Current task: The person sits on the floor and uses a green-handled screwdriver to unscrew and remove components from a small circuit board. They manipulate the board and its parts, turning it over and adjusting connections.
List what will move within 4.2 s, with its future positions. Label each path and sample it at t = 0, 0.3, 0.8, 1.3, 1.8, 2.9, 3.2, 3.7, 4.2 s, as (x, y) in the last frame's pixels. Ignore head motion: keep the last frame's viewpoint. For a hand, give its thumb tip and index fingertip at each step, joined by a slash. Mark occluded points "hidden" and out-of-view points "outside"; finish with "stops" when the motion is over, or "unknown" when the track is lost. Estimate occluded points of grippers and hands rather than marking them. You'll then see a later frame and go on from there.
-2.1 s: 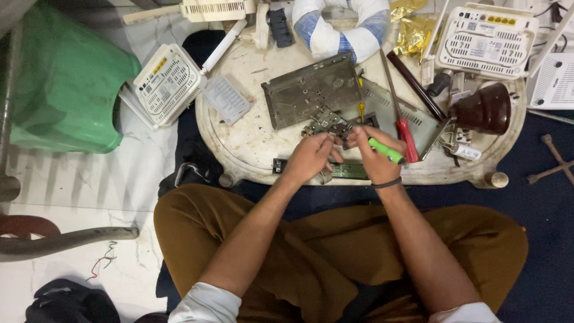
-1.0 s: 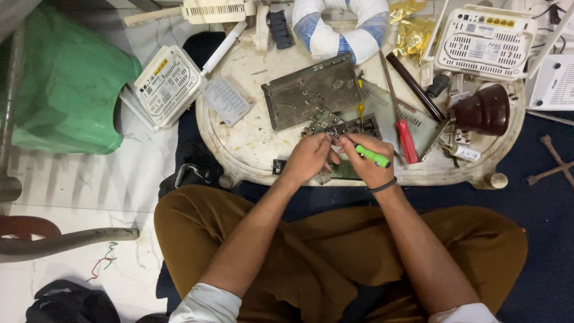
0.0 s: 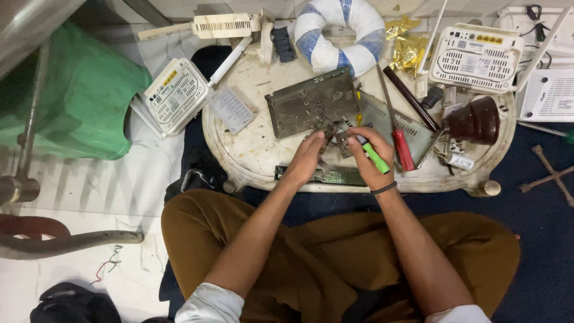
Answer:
green-handled screwdriver: (370, 152) (378, 150) (373, 153) (370, 157) (376, 155) (386, 144) (384, 147) stops
left hand: (321, 134)/(334, 132) (329, 140)/(327, 131) (329, 140)/(328, 135) (331, 143)/(332, 131) (335, 144)/(334, 129) (340, 151)/(338, 134) stops
right hand: (351, 140)/(351, 130) (352, 138)/(354, 127) (348, 144)/(346, 138) (342, 147)/(343, 140) (348, 143)/(345, 136) (351, 140)/(352, 133) (350, 140)/(351, 136) stops

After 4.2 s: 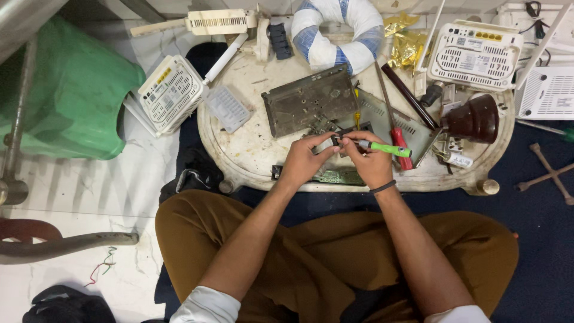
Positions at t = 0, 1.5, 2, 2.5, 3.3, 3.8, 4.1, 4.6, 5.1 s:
green-handled screwdriver: (378, 147) (379, 148) (378, 147) (376, 149) (359, 132) (362, 123) (384, 113) (360, 118) (384, 114)
small circuit board with ribbon cable: (340, 142) (339, 141) (338, 141) (337, 142) (338, 143) (345, 143) (350, 143) (343, 142) (352, 143)
left hand: (338, 150)/(335, 133) (336, 149)/(333, 131) (334, 149)/(331, 132) (334, 149)/(330, 133) (330, 140)/(339, 161) (340, 151)/(343, 155) (337, 153)/(344, 148) (331, 145)/(339, 140) (345, 159)/(349, 150)
right hand: (345, 142)/(346, 137) (345, 141)/(345, 138) (345, 142)/(345, 140) (342, 143)/(343, 142) (346, 144)/(338, 136) (353, 137)/(351, 133) (367, 128)/(365, 125) (349, 140)/(347, 128) (365, 128)/(365, 129)

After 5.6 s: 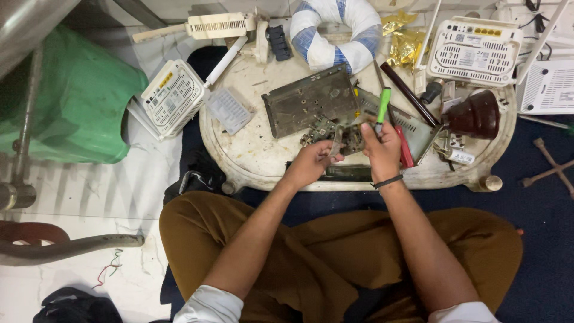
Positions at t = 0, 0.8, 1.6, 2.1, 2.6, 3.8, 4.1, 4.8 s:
green-handled screwdriver: (382, 110) (376, 133) (374, 140) (365, 146) stops
small circuit board with ribbon cable: (350, 140) (340, 141) (339, 141) (335, 139) (336, 140) (332, 140) stops
left hand: (332, 159)/(341, 149) (325, 154)/(341, 147) (326, 153)/(339, 142) (325, 151)/(338, 144) (325, 151)/(338, 144) (321, 150)/(336, 141) stops
right hand: (365, 126)/(367, 119) (349, 137)/(348, 135) (348, 135)/(351, 131) (340, 144)/(341, 144) (344, 141)/(345, 141) (340, 147)/(339, 143) (342, 144)/(340, 143) (343, 143)/(342, 143)

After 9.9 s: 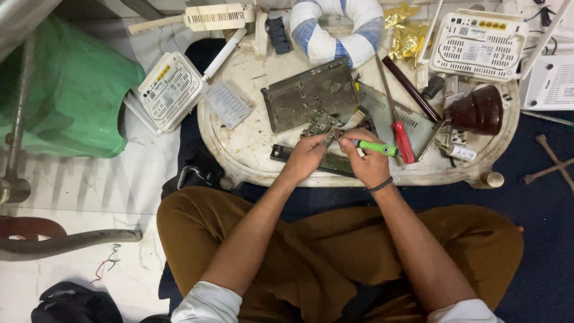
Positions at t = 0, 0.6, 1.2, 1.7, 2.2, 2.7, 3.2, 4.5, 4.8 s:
left hand: (324, 147)/(336, 139) (323, 147)/(335, 141) (324, 147)/(337, 137) (323, 147)/(335, 136) (323, 146)/(335, 136) (323, 147)/(335, 136) (324, 146)/(334, 138) (335, 151)/(342, 143) (337, 147)/(339, 135)
right hand: (343, 140)/(344, 140) (339, 144)/(340, 142) (342, 143)/(341, 142) (342, 141)/(341, 140) (341, 141)/(340, 139) (340, 144)/(339, 143) (345, 136)/(344, 134) (348, 130)/(346, 123) (348, 131)/(349, 131)

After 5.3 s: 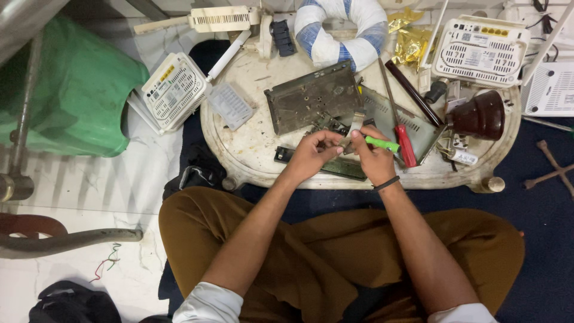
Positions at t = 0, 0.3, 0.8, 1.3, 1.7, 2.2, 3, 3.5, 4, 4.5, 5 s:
green-handled screwdriver: (374, 142) (376, 138) (377, 131) (382, 135) (377, 145) (370, 151) stops
left hand: (342, 151)/(342, 141) (341, 153)/(343, 147) (342, 154)/(342, 144) (335, 143)/(332, 130) stops
right hand: (353, 133)/(351, 135) (354, 134)/(351, 139) (351, 135)/(352, 147) (360, 129)/(353, 135) (356, 136)/(355, 132) (347, 140)/(346, 139) (350, 140)/(347, 138) (350, 140)/(348, 138) (345, 141)/(345, 143) (347, 141)/(346, 142) (349, 140)/(347, 138)

